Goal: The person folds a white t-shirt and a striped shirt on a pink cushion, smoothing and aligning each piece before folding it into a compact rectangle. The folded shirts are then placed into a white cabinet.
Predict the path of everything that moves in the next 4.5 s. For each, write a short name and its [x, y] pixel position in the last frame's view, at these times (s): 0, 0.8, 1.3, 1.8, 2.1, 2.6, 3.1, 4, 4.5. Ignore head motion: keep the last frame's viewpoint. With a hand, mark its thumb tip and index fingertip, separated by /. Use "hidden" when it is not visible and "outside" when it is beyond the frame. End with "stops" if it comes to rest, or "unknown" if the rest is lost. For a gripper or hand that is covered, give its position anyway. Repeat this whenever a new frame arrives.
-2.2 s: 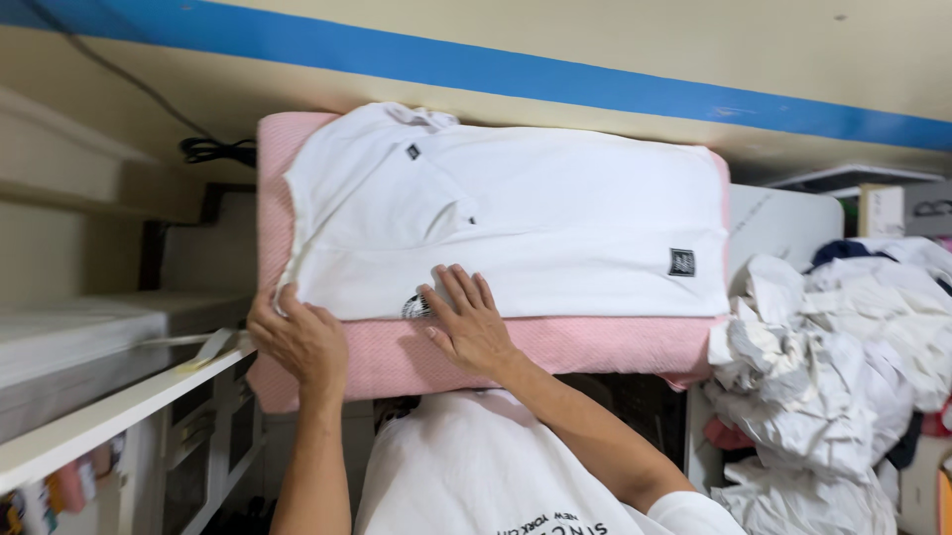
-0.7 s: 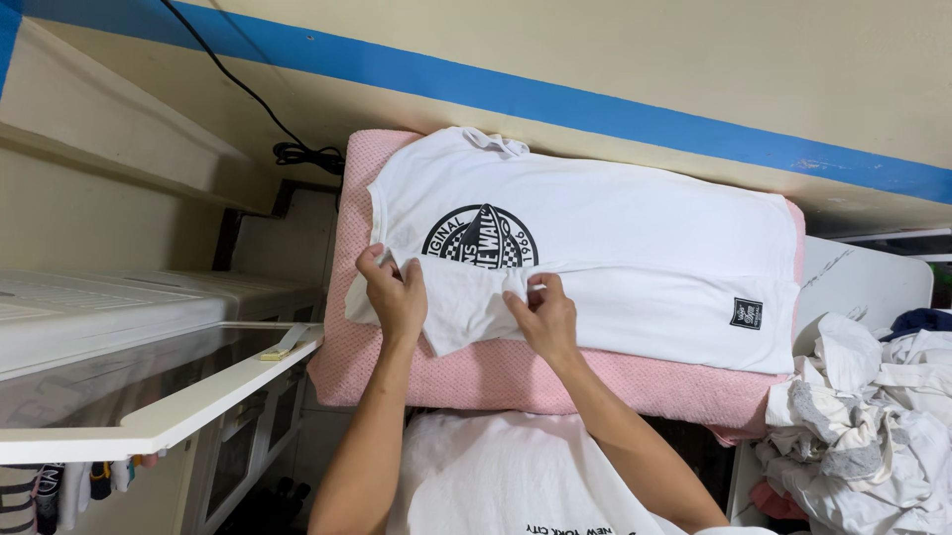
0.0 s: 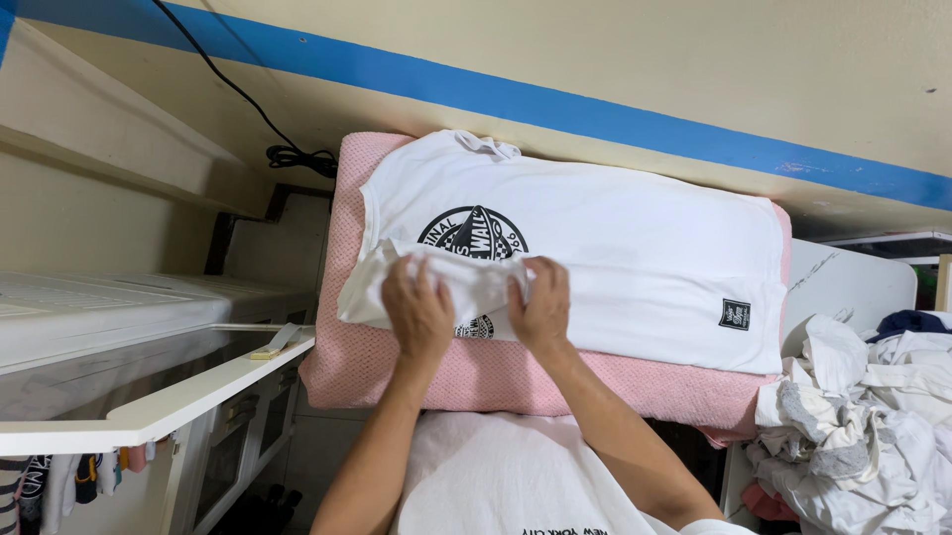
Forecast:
white t-shirt with black logo: [565, 253] [570, 267] [569, 273] [582, 274] [585, 283] [577, 296] [599, 281] [569, 275] [559, 279]
left hand: [447, 274]/[427, 253] [436, 164]/[414, 149] [438, 249]/[434, 226] [512, 217]/[509, 198] [482, 225]/[478, 213] [446, 279]/[445, 268] [413, 265]/[407, 257] [374, 189]/[365, 188] [488, 317]/[486, 306]
right hand: [511, 275]/[525, 259] [666, 197]/[677, 194] [667, 199]/[666, 196] [640, 221]/[634, 190] [664, 227]/[655, 212] [779, 316]/[787, 308] [533, 288]/[544, 233] [526, 296]/[534, 283] [525, 320]/[542, 281]

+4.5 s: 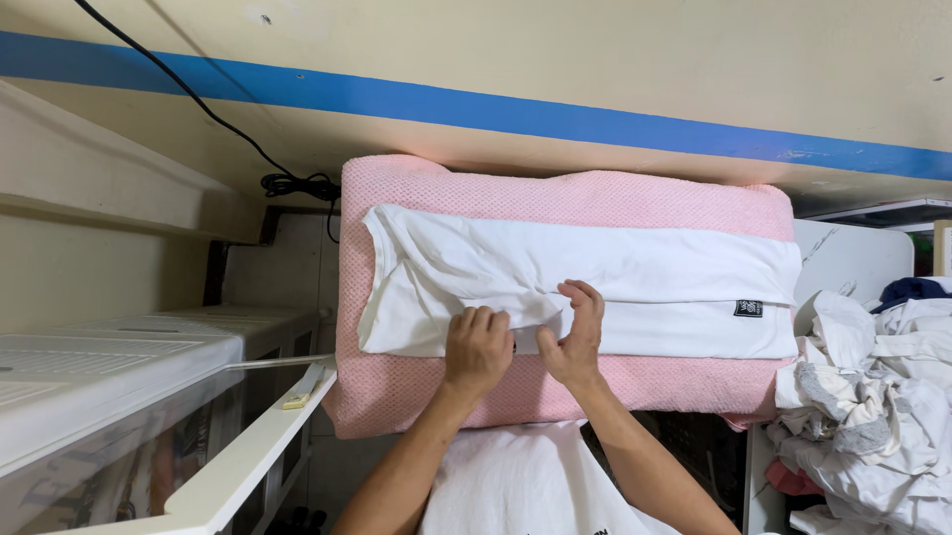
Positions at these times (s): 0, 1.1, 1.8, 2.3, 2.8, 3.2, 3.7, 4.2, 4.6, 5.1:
left hand: [511, 326]/[508, 316] [449, 333]/[447, 334] [383, 190]/[364, 187] [385, 190]/[370, 186] [374, 197]/[377, 193] [391, 194]/[375, 187] [532, 262]/[531, 244] [499, 223]/[496, 219] [580, 272]/[573, 252] [598, 284]/[601, 276]
right hand: [550, 326]/[564, 286] [465, 335]/[457, 332] [491, 361]/[484, 348] [483, 381]/[490, 383] [521, 326]/[524, 299] [466, 386]/[455, 364] [778, 289]/[787, 292] [793, 243]/[790, 253] [783, 284]/[787, 294] [809, 294]/[808, 297]

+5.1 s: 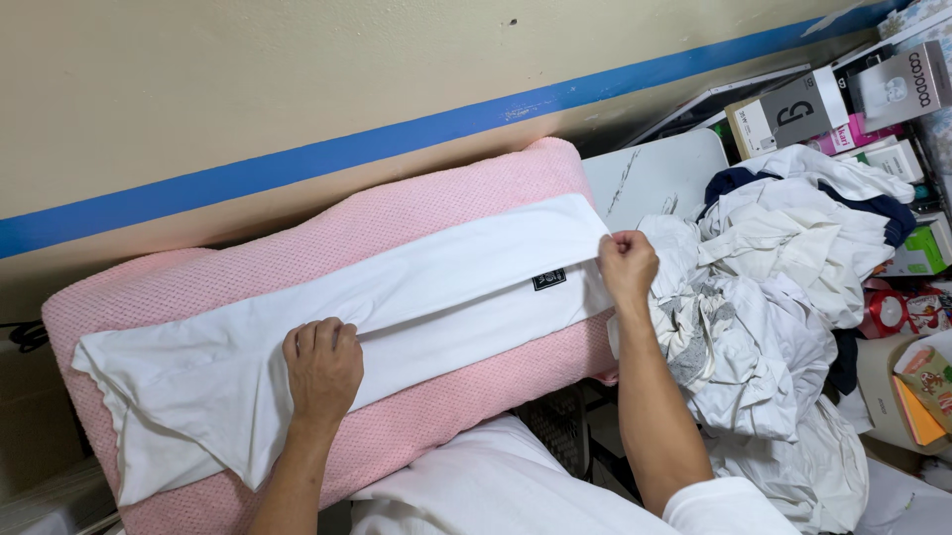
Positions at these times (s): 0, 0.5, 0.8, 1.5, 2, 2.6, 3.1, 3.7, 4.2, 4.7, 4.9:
white t-shirt with black logo: [369, 327] [379, 329] [384, 327] [385, 324] [362, 329] [381, 323] [346, 345] [362, 337] stops
left hand: [350, 336]/[350, 327] [262, 304]/[261, 290] [258, 300]/[255, 301] [133, 308]/[127, 338] [302, 331]/[260, 306] [258, 440]/[226, 417] [233, 457]/[225, 452] [169, 366]/[192, 368] [190, 385]/[167, 375] [208, 371]/[178, 359] [253, 354]/[229, 325]
right hand: [608, 239]/[613, 241] [580, 209]/[595, 201] [574, 194]/[585, 195] [566, 192]/[580, 195] [435, 294]/[438, 257] [431, 323]/[424, 291] [305, 431]/[283, 400] [296, 326]/[299, 329] [288, 330]/[296, 311] [288, 334]/[296, 311] [256, 367]/[237, 339]

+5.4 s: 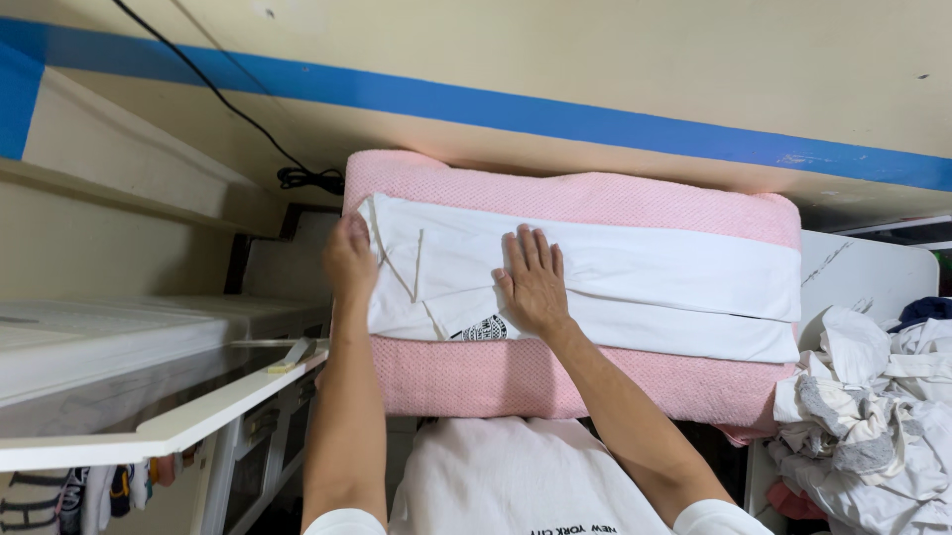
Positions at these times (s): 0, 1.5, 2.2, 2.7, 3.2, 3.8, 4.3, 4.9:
white t-shirt with black logo: [580, 282] [562, 289] [578, 293] [580, 292] [537, 284] [523, 279] [515, 280] [512, 281]
left hand: [356, 229]/[345, 217] [617, 329]/[611, 284] [618, 315]/[616, 278] [672, 334]/[661, 305] [608, 297]/[589, 270] [686, 291]/[686, 265] [631, 235]/[619, 199] [592, 278]/[582, 262]
right hand: [501, 274]/[512, 238] [822, 320]/[822, 323] [778, 373]/[780, 378] [776, 305]/[788, 302] [722, 315]/[718, 304] [666, 312]/[690, 286] [676, 378]/[697, 353] [635, 299]/[633, 291]

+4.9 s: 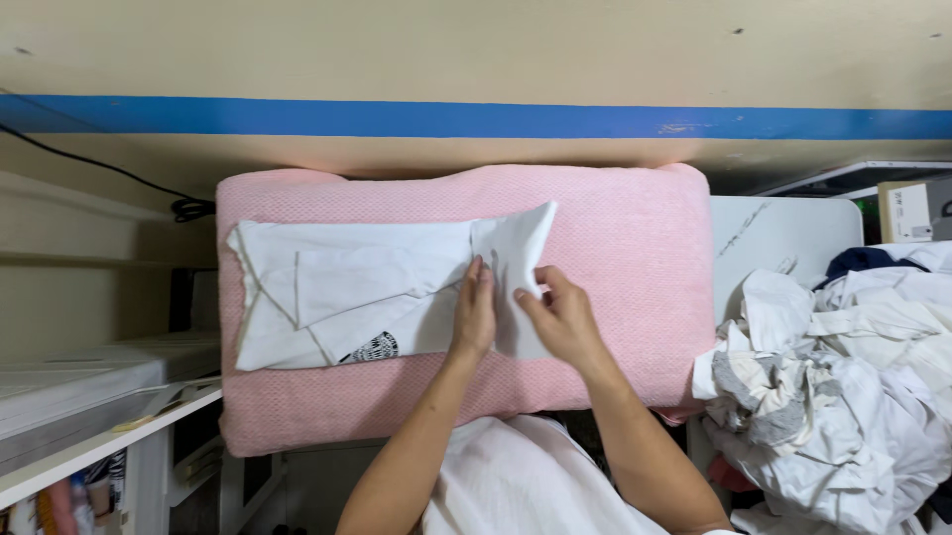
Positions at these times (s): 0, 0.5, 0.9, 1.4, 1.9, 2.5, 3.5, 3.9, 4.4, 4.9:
white t-shirt with black logo: [399, 290] [326, 284] [324, 288] [324, 288] [331, 287] [328, 291] [327, 290] [326, 286] [340, 291] [308, 268]
left hand: [484, 273]/[482, 256] [285, 259]/[342, 238] [241, 289]/[260, 286] [264, 305]/[250, 280] [425, 225]/[414, 210] [419, 215]/[413, 215] [241, 355]/[226, 346] [337, 273]/[325, 237] [279, 334]/[249, 318] [283, 275]/[317, 254]
right hand: [519, 291]/[522, 282] [339, 303]/[347, 260] [267, 323]/[267, 280] [334, 308]/[339, 266] [406, 356]/[426, 330] [412, 358]/[413, 352] [410, 221]/[423, 217] [344, 282]/[352, 247] [399, 309]/[435, 287] [349, 307]/[356, 281]

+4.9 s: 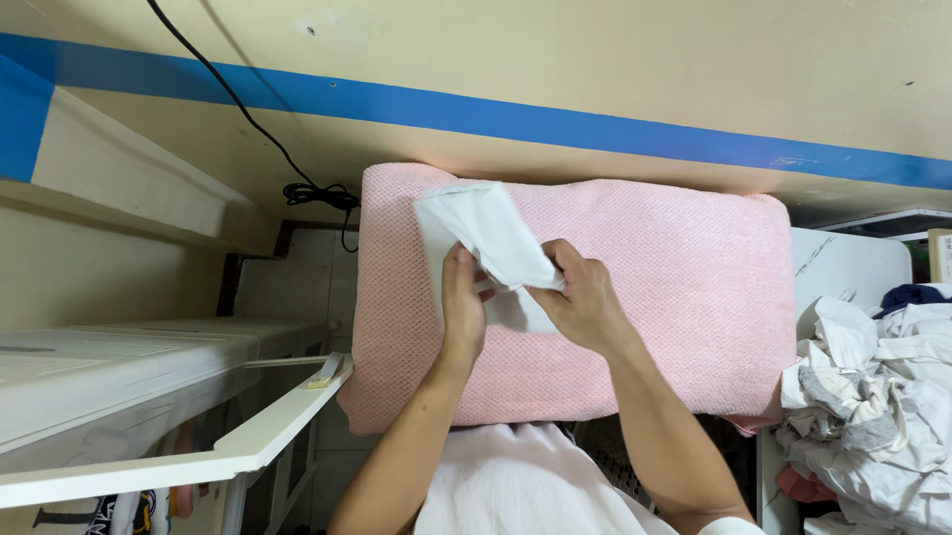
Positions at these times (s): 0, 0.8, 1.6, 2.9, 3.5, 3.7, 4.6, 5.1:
white t-shirt with black logo: [485, 250] [488, 284] [485, 308] [487, 306] [491, 305] [498, 312] outside outside
left hand: [463, 253]/[474, 240] [436, 323]/[424, 331] [432, 333]/[413, 327] [461, 278]/[445, 242] [457, 300]/[426, 291] [457, 313]/[434, 304] outside outside
right hand: [532, 287]/[538, 265] [529, 350]/[543, 348] [534, 221]/[541, 230] [520, 311]/[539, 276] [536, 309]/[550, 307] [541, 307]/[543, 293] outside outside

